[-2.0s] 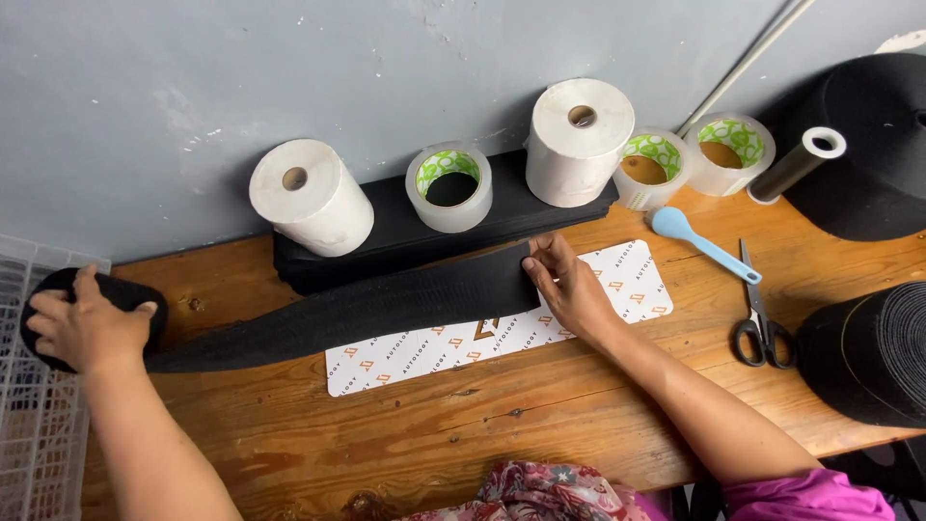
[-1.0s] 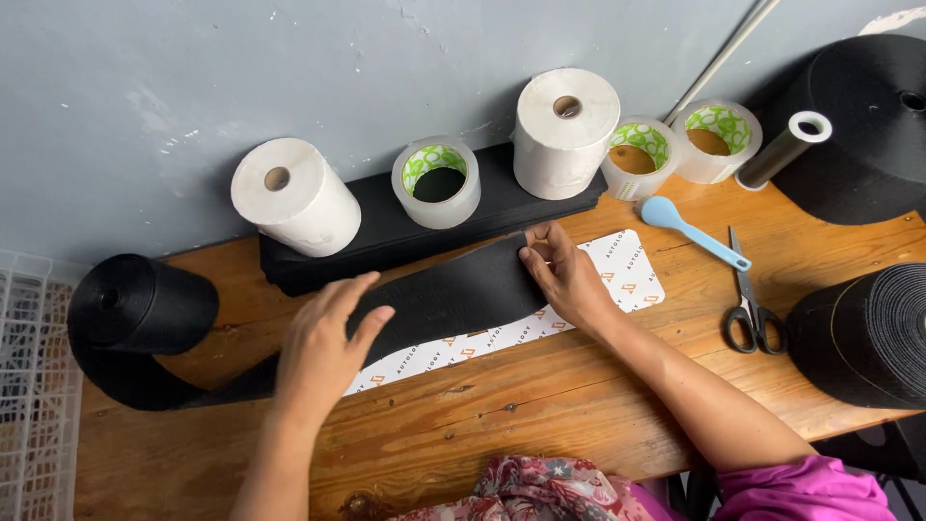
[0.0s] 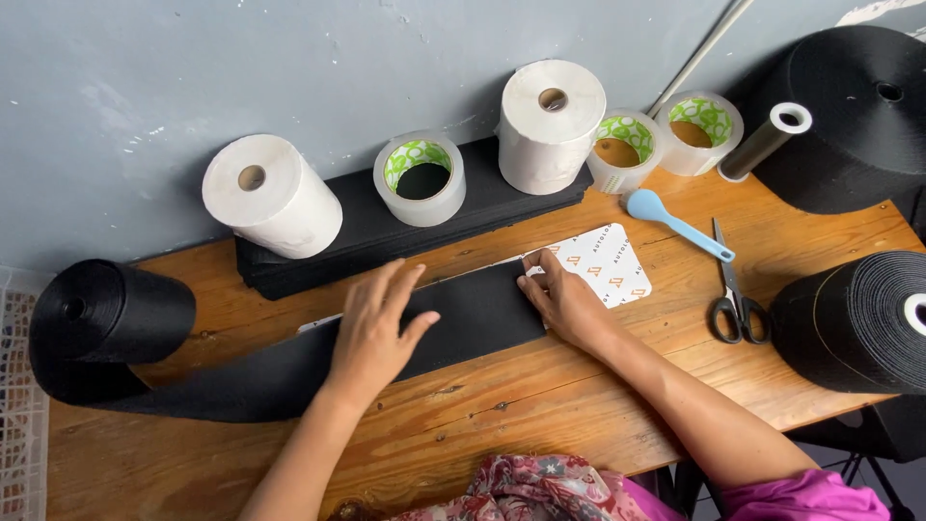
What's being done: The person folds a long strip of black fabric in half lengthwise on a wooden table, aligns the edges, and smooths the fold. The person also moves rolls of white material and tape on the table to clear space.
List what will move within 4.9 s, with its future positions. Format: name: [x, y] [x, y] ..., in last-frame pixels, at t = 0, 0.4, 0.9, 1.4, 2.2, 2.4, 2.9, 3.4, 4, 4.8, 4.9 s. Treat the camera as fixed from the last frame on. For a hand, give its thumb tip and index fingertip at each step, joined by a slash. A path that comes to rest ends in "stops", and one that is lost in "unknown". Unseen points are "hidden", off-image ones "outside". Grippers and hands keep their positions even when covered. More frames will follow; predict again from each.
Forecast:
long black fabric strip: [441, 321] [386, 334] [373, 339] [372, 340] [363, 342] stops
long white printed card: [596, 265] [596, 265] [577, 265] [524, 267] [278, 334] [279, 335] [277, 338] [275, 338] [275, 338] [264, 339] [264, 339]
left hand: [435, 313]/[423, 265] [540, 340]/[532, 253] [504, 298]/[494, 273] [516, 308]/[512, 285] [509, 297]/[506, 278] [503, 295]/[499, 279] [499, 289]/[495, 265] stops
right hand: [527, 284]/[527, 274] [539, 277]/[539, 264] [556, 278]/[558, 271] [588, 282]/[601, 223] [552, 287]/[551, 274] [551, 285]/[547, 274] [554, 285]/[541, 271] [556, 282]/[566, 275] [558, 297]/[561, 295] [543, 296]/[541, 293] [545, 293]/[546, 296]

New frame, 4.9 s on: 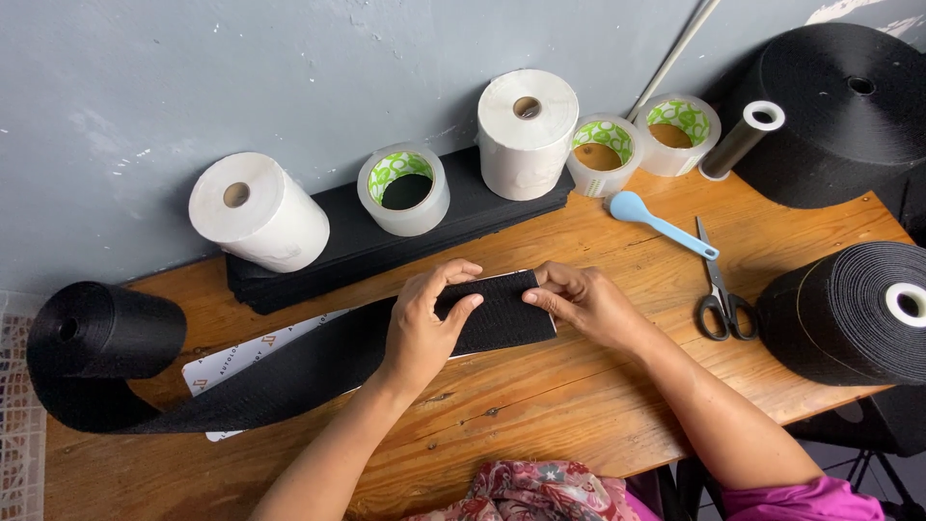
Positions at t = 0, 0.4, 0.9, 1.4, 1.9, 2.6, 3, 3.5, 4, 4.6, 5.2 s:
long black fabric strip: [347, 350] [347, 354] [412, 314] [400, 329] [404, 336] [405, 320] [401, 320] [401, 323] [407, 322] [394, 328] [397, 346]
small black fabric roll: [107, 331] [107, 331] [107, 331] [108, 336] [119, 325] [109, 318] [92, 321] [94, 321] [89, 324] [103, 325] [103, 325]
long white printed card: [253, 350] [260, 352] [415, 368] [445, 377] [463, 385] [471, 370] [467, 372] [467, 372] [467, 372] [467, 372] [465, 389]
left hand: [481, 294]/[477, 265] [481, 294]/[477, 259] [377, 306]/[366, 289] [166, 338]/[163, 299] [146, 343]/[101, 324] [136, 336]/[129, 316] [146, 321]/[115, 299] [184, 327]/[168, 338] [191, 328]/[178, 307] [308, 352]/[295, 316] [312, 363]/[295, 335]
right hand: [532, 296]/[533, 298] [534, 291]/[542, 298] [575, 257]/[592, 267] [603, 254]/[632, 268] [624, 252]/[649, 264] [624, 254]/[650, 263] [615, 252]/[642, 262] [611, 253]/[636, 267] [611, 252]/[636, 263] [611, 251]/[636, 262] [611, 251]/[611, 241]

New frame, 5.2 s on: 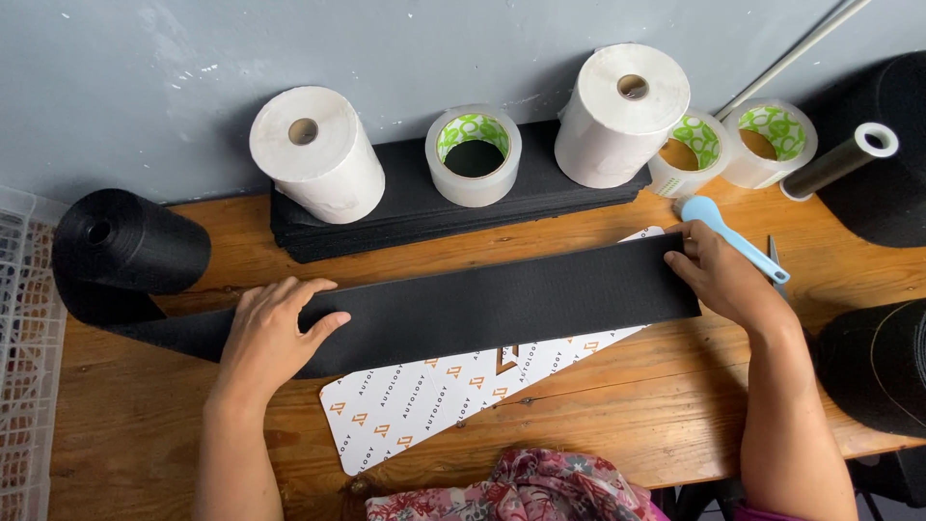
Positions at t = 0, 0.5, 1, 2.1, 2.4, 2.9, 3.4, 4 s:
long black fabric strip: [434, 316] [440, 313] [439, 326] [472, 293] [476, 285] [469, 292] [469, 287] [538, 276]
long white printed card: [492, 369] [490, 362] [461, 375] [535, 279] [510, 260] [497, 260] [494, 262] [526, 262]
left hand: [346, 319]/[331, 287] [346, 331]/[327, 296] [341, 350]/[324, 307] [312, 308]/[303, 301] [317, 311]/[311, 298] [315, 311]/[305, 293] [339, 325]/[325, 292] [520, 300]/[515, 265]
right hand: [670, 254]/[671, 243] [690, 253]/[693, 236] [690, 257]/[686, 237] [697, 241]/[696, 228] [700, 236]/[700, 225] [701, 236]/[699, 223] [706, 233]/[699, 226] [693, 233]/[690, 223]

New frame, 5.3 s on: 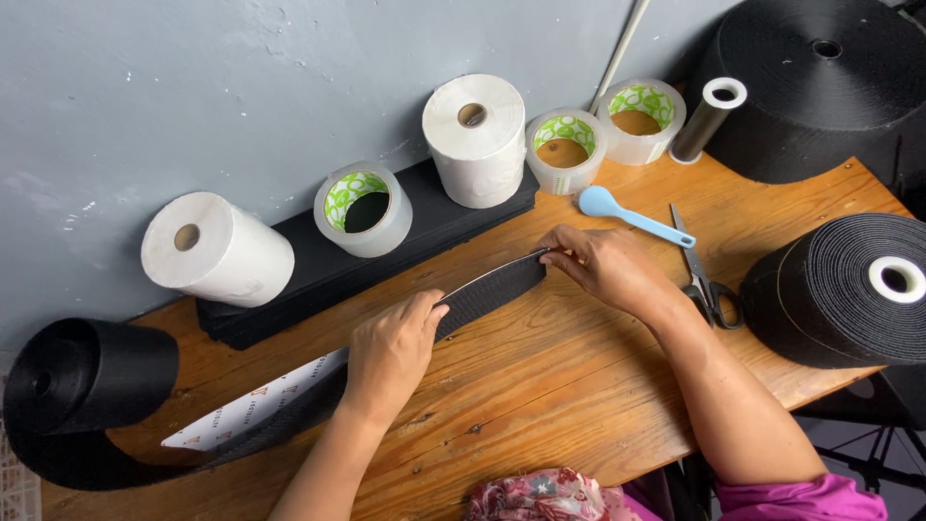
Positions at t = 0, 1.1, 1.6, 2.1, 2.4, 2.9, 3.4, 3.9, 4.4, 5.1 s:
left hand: [441, 310]/[438, 297] [438, 311]/[434, 313] [441, 315]/[429, 314] [439, 318]/[434, 307] [438, 317]/[434, 309] stops
right hand: [548, 259]/[553, 252] [546, 267]/[544, 260] [539, 282]/[542, 277] [548, 284]/[551, 278] [546, 282]/[548, 279] [546, 283]/[550, 279] [546, 284]/[549, 279] [542, 278]/[550, 272] stops

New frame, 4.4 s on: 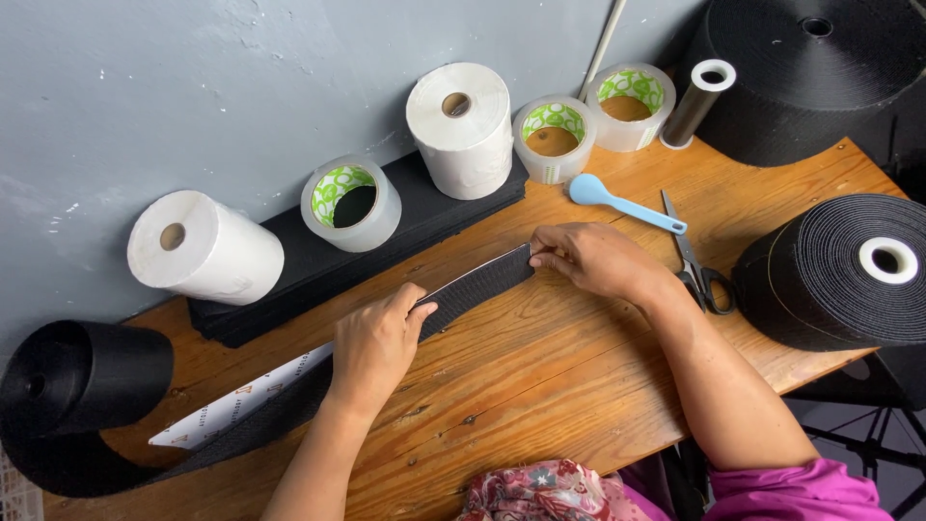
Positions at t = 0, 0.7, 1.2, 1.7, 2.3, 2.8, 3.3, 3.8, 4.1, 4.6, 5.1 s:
long black fabric strip: [310, 391] [311, 390] [309, 390] [312, 390] [322, 383] stops
left hand: [429, 308]/[420, 307] [429, 308]/[420, 306] [429, 307]/[420, 307] [430, 308]/[423, 304] [429, 309]/[430, 297] [428, 306]/[432, 292] [431, 307]/[433, 295] [432, 304]/[432, 293] [430, 302]/[429, 294] stops
right hand: [534, 260]/[539, 257] [535, 266]/[541, 259] [538, 266]/[543, 261] [537, 272]/[537, 257] [527, 268]/[529, 252] [521, 262]/[521, 252] [528, 257]/[535, 257] [512, 258]/[513, 250] [531, 260]/[527, 242] [535, 264]/[548, 255] [542, 262]/[550, 254]

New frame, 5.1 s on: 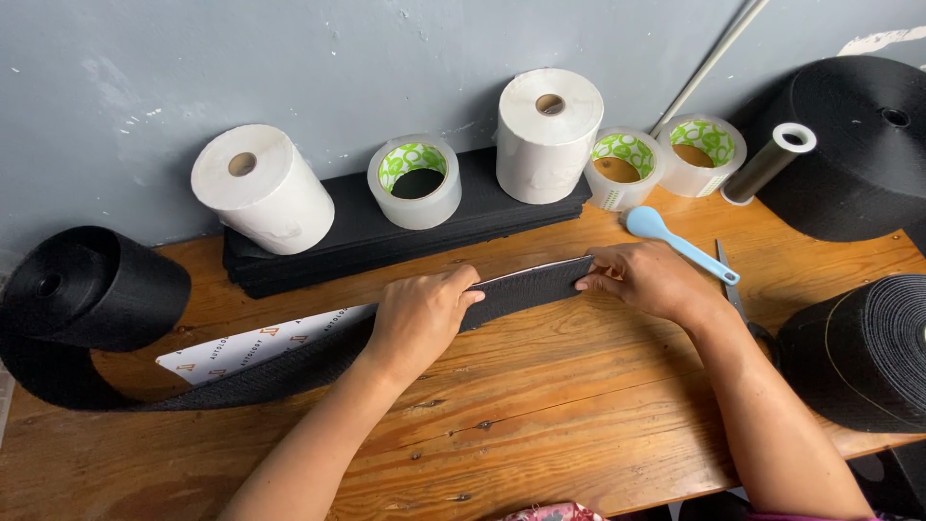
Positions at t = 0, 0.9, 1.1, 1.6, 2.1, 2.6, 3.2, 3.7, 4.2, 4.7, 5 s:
right hand: [587, 285]/[595, 279] [585, 289]/[591, 283] [583, 288]/[590, 285] [586, 287]/[591, 290] [579, 294]/[589, 282] [576, 278]/[578, 257] [567, 272]/[569, 267] [570, 276]/[579, 272] [573, 275]/[582, 272] [589, 278]/[591, 269] [595, 274]/[598, 278]

